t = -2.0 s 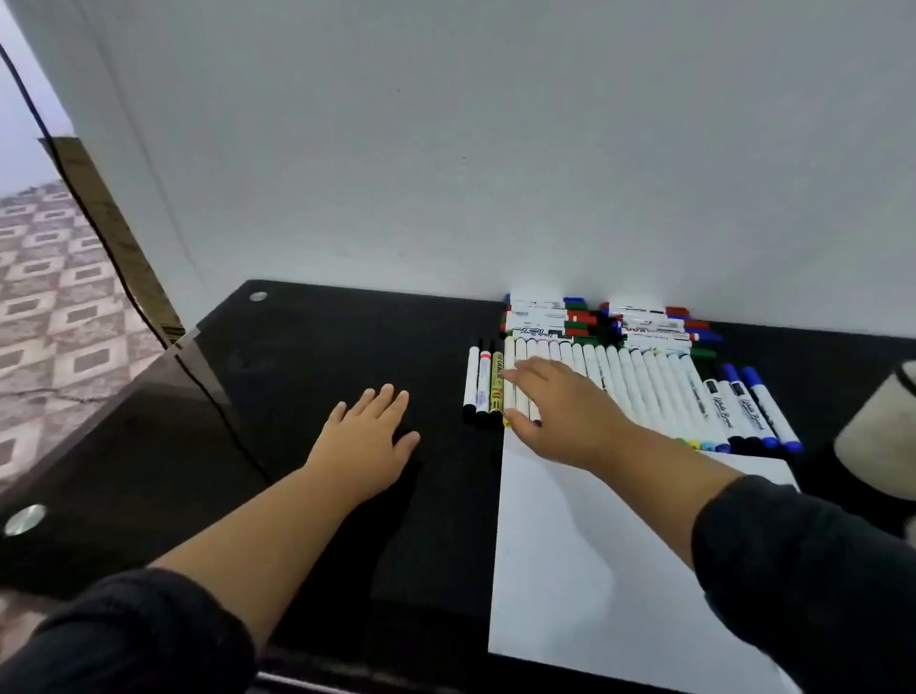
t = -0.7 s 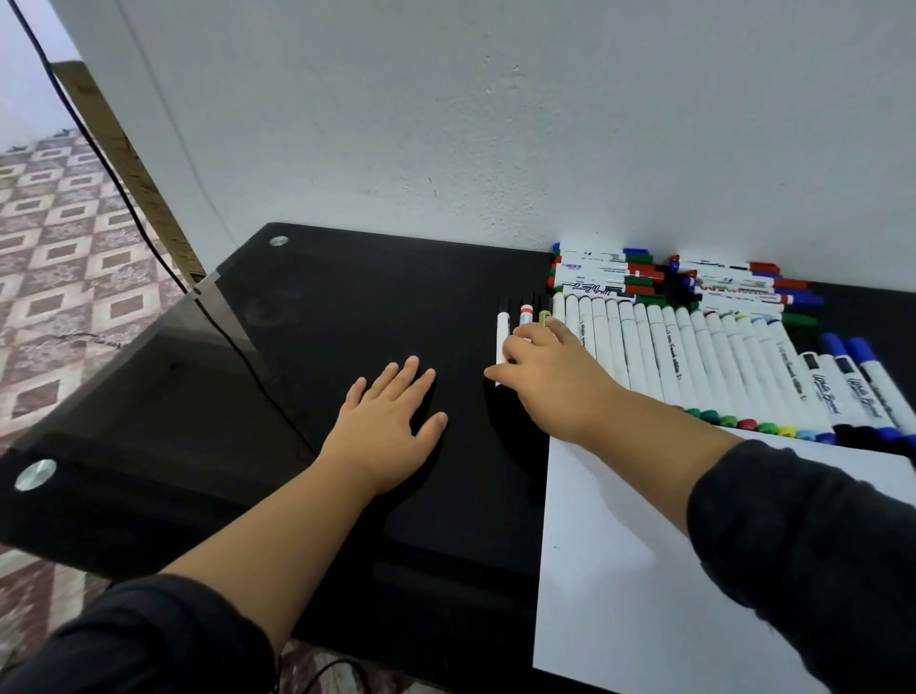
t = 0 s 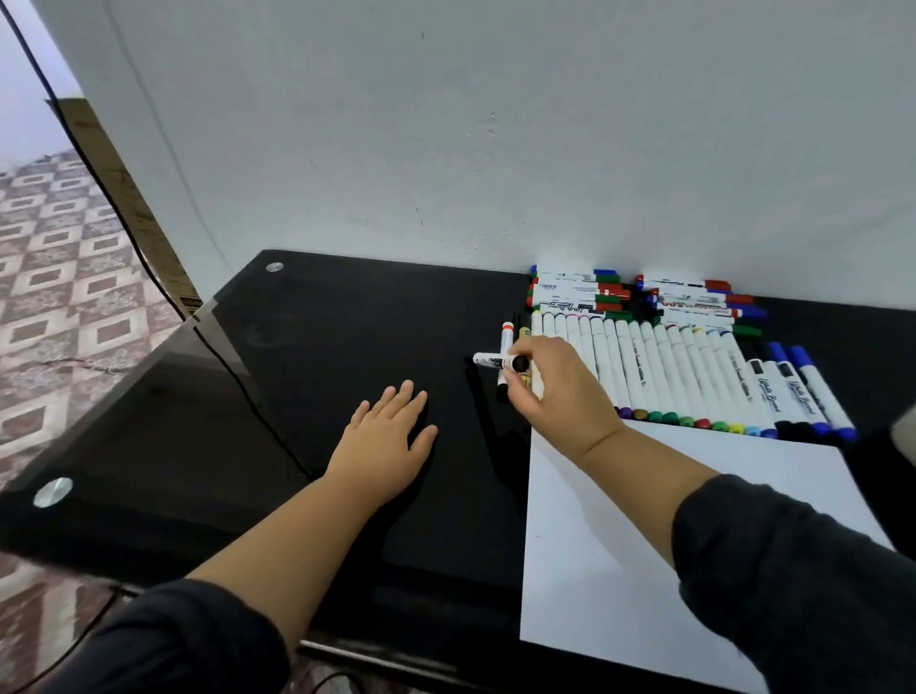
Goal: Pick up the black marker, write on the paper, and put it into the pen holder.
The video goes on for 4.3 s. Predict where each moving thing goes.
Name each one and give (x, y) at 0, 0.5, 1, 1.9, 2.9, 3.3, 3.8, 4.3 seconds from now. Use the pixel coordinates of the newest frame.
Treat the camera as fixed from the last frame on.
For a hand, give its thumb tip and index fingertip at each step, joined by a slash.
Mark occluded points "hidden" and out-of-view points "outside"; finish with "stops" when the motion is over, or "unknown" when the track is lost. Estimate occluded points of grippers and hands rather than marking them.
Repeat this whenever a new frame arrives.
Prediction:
black marker with white barrel: (497, 361) (597, 431) (661, 453) (663, 458) (650, 451) (657, 463) (710, 446) (718, 435)
black marker cap: (467, 358) (521, 459) (578, 488) (580, 496) (572, 499) (585, 510) (583, 534) (509, 456)
left hand: (430, 420)/(421, 379) (517, 455)/(521, 420) (593, 488)/(584, 447) (605, 498)/(600, 507) (599, 508)/(591, 492) (610, 513)/(614, 542) (590, 533)/(601, 570) (538, 456)/(516, 419)
right hand: (508, 366)/(504, 363) (639, 406)/(629, 402) (632, 424)/(618, 461) (624, 433)/(618, 463) (607, 430)/(605, 454) (616, 449)/(614, 471) (670, 420)/(677, 439) (656, 403)/(650, 412)

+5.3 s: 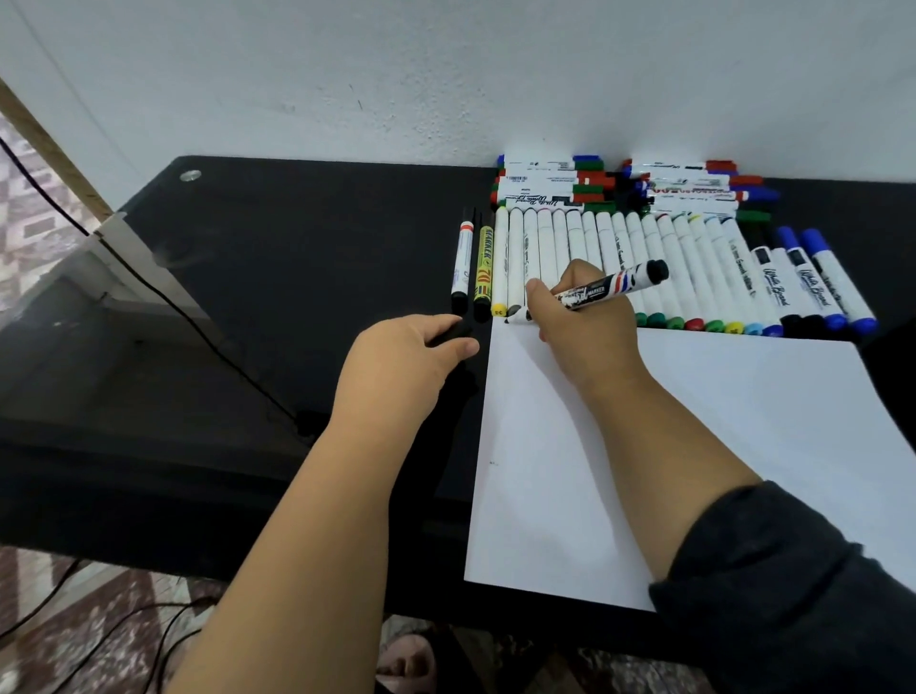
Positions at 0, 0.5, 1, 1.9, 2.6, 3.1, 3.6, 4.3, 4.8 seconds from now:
black marker with white barrel: (587, 295) (582, 297) (586, 296) (590, 299) (601, 298) (617, 295) (647, 299) (650, 349) (656, 370)
black marker cap: (455, 332) (452, 328) (453, 328) (454, 330) (454, 331) (462, 339) (505, 357) (539, 393) (546, 392)
left hand: (470, 329)/(456, 299) (464, 327)/(451, 297) (466, 326)/(454, 297) (470, 330)/(460, 298) (468, 334)/(462, 304) (476, 342)/(472, 312) (528, 374)/(515, 335) (572, 409)/(567, 390) (558, 398)/(576, 389)
right hand: (534, 279)/(556, 303) (535, 284)/(561, 306) (537, 287)/(557, 309) (541, 294)/(571, 307) (560, 297)/(585, 308) (569, 296)/(600, 305) (580, 288)/(621, 308) (566, 336)/(574, 353) (598, 345)/(645, 371)

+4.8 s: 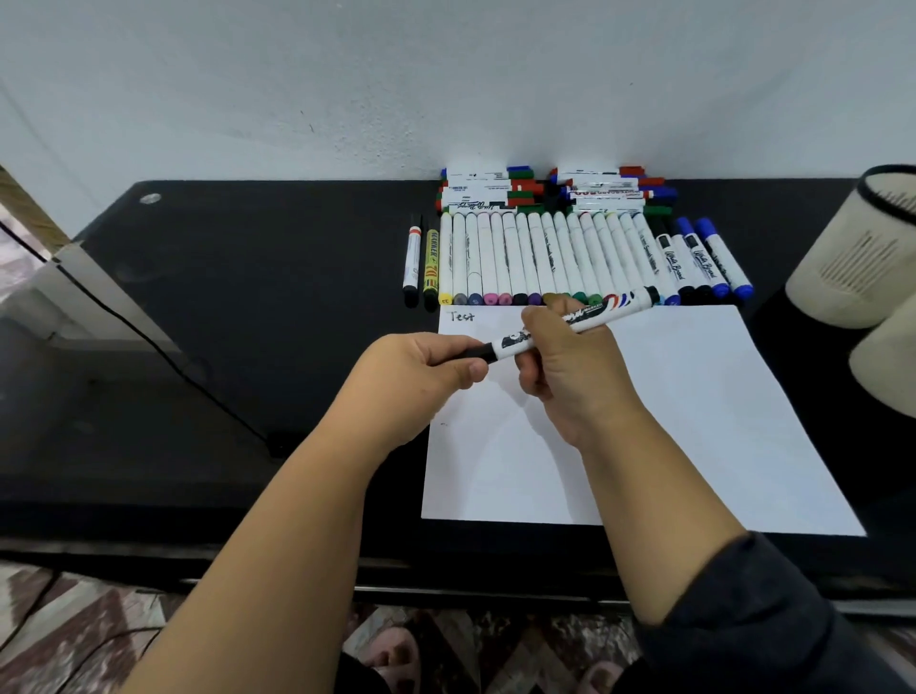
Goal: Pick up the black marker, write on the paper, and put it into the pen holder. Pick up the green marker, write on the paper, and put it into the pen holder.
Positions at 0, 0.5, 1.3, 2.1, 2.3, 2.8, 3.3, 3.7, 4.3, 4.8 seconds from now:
black marker with white barrel: (563, 326) (560, 323) (654, 253) (908, 196) (898, 196) (897, 208) (895, 210) stops
black marker cap: (478, 353) (476, 351) (620, 266) (899, 187) (902, 171) (914, 175) stops
left hand: (488, 357)/(498, 343) (488, 351)/(505, 343) (621, 260)/(604, 245) (661, 339)/(629, 275) (661, 339)/(628, 277) (658, 340)/(626, 277) (634, 300)/(608, 241) (575, 288)/(556, 240) (575, 288)/(558, 235) (575, 286)/(561, 234)
right hand: (521, 314)/(555, 328) (520, 312)/(543, 324) (656, 266)/(641, 246) outside/(891, 166) (902, 184)/(898, 161) (879, 183)/(889, 176) (878, 138)/(875, 141) (743, 149)/(734, 141) (634, 198)/(614, 185) (635, 199)/(616, 200)

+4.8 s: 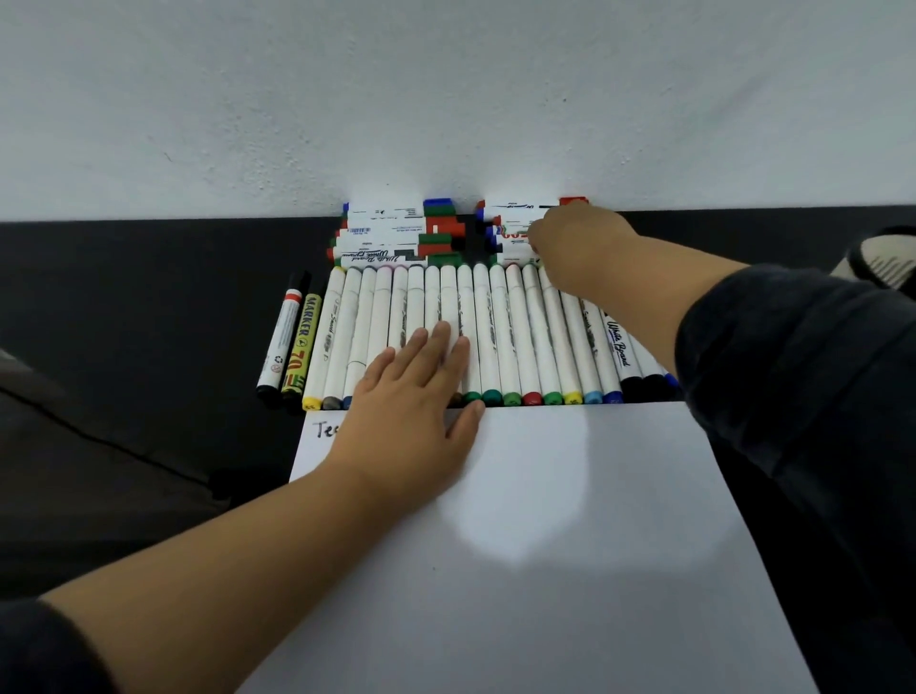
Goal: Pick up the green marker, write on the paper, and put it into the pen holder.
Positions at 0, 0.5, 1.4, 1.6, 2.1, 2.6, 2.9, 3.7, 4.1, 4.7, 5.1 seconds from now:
green marker with white barrel: (522, 259) (522, 259) (536, 255) (535, 255) (534, 255) (544, 235) (556, 211) (486, 338) (451, 416) (461, 450) (460, 454)
green marker cap: hidden hidden hidden hidden hidden hidden hidden (457, 411) (399, 470) (405, 494) (407, 500)
left hand: (479, 391)/(468, 309) (478, 394)/(468, 313) (478, 393)/(467, 311) (480, 393)/(468, 312) (479, 394)/(467, 313) (480, 401)/(470, 314) (476, 386)/(461, 314) (450, 473)/(441, 403) (356, 564)/(371, 514) (376, 581)/(380, 543) (368, 607)/(378, 626)
right hand: (572, 249)/(551, 245) (561, 245)/(547, 245) (536, 247)/(475, 252) (544, 249)/(478, 255) (523, 260)/(479, 257) (566, 225)/(500, 212) (593, 224)/(516, 180) (456, 335)/(467, 317) (422, 427)/(407, 462) (396, 471)/(401, 521) (403, 490)/(406, 543)

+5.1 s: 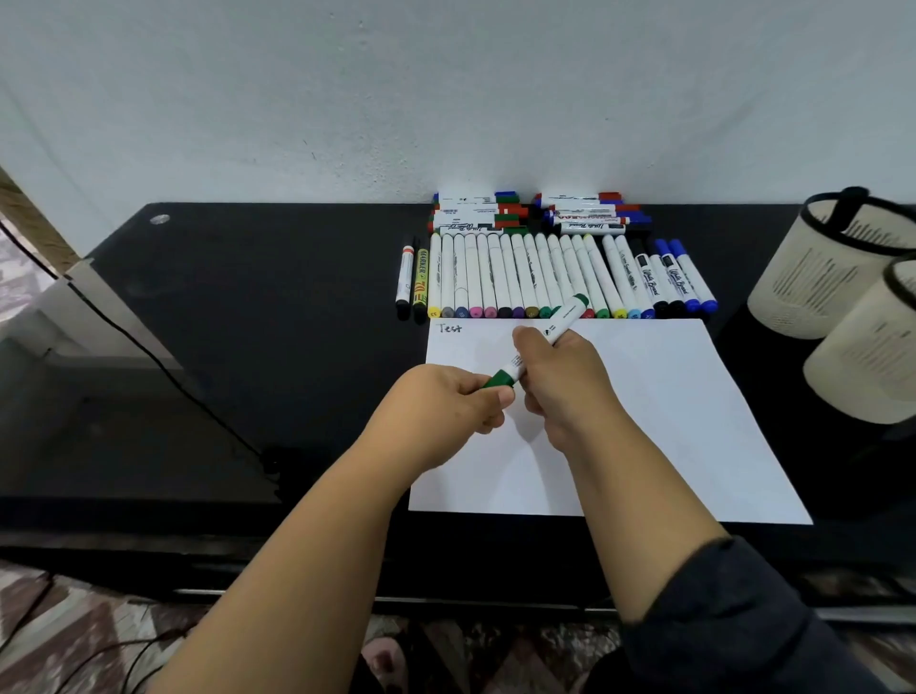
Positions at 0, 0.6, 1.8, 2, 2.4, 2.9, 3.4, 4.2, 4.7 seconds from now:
green marker with white barrel: (541, 339) (523, 338) (502, 293) (495, 302) (489, 310) (487, 311) (492, 310) (502, 310) (513, 306)
green marker cap: (498, 381) (483, 381) (389, 338) (386, 338) (394, 341) (398, 340) (401, 342) (401, 342) (407, 351)
left hand: (507, 384)/(513, 396) (490, 375)/(491, 384) (396, 333)/(394, 319) (392, 335)/(387, 318) (401, 338)/(392, 319) (404, 338)/(396, 322) (407, 338)/(399, 320) (408, 339)/(401, 322) (415, 349)/(409, 325)
right hand: (519, 334)/(526, 356) (506, 335)/(512, 353) (474, 297)/(483, 305) (469, 299)/(485, 309) (461, 297)/(475, 317) (463, 304)/(481, 317) (472, 306)/(489, 316) (483, 310)/(499, 317) (493, 307)/(509, 312)

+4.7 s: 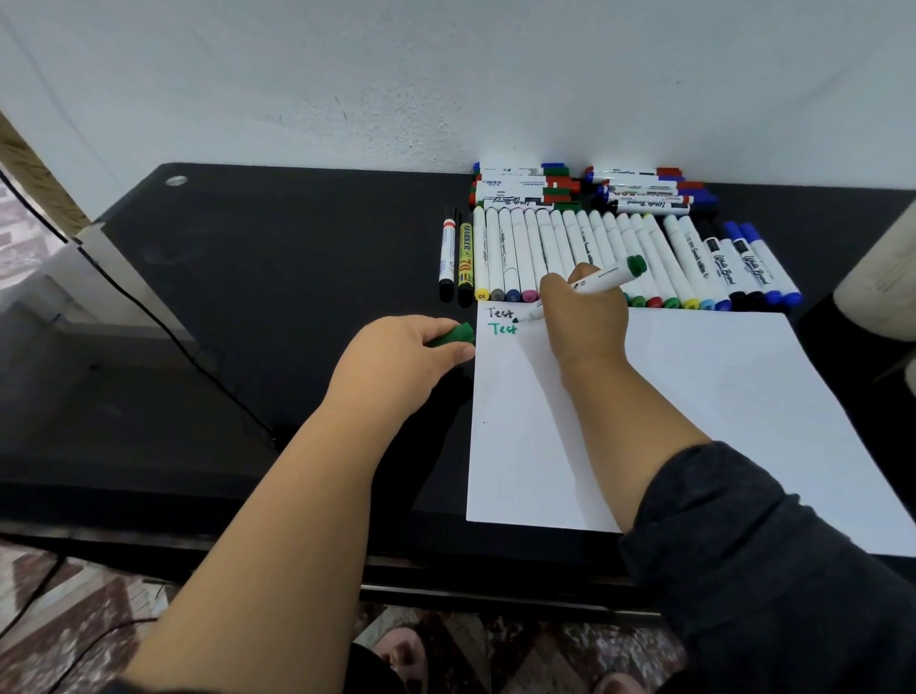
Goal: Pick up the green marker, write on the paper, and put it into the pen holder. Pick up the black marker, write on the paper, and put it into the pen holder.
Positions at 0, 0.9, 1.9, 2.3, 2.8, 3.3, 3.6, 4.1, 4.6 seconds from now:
green marker with white barrel: (581, 291) (606, 336) (617, 350) (599, 312) (761, 238) outside outside outside outside
green marker cap: (458, 336) (525, 365) (546, 369) (537, 345) (715, 250) outside outside outside outside
left hand: (469, 335)/(459, 307) (553, 374)/(551, 340) (566, 378)/(575, 369) (564, 352)/(572, 349) (742, 224)/(714, 230) (710, 264)/(681, 228) (692, 270)/(669, 235) (690, 270)/(672, 235) (686, 263)/(661, 235)
right hand: (554, 291)/(579, 297) (565, 299)/(574, 346) (586, 332)/(597, 338) (627, 277)/(636, 301) (768, 242)/(750, 221) outside outside outside outside

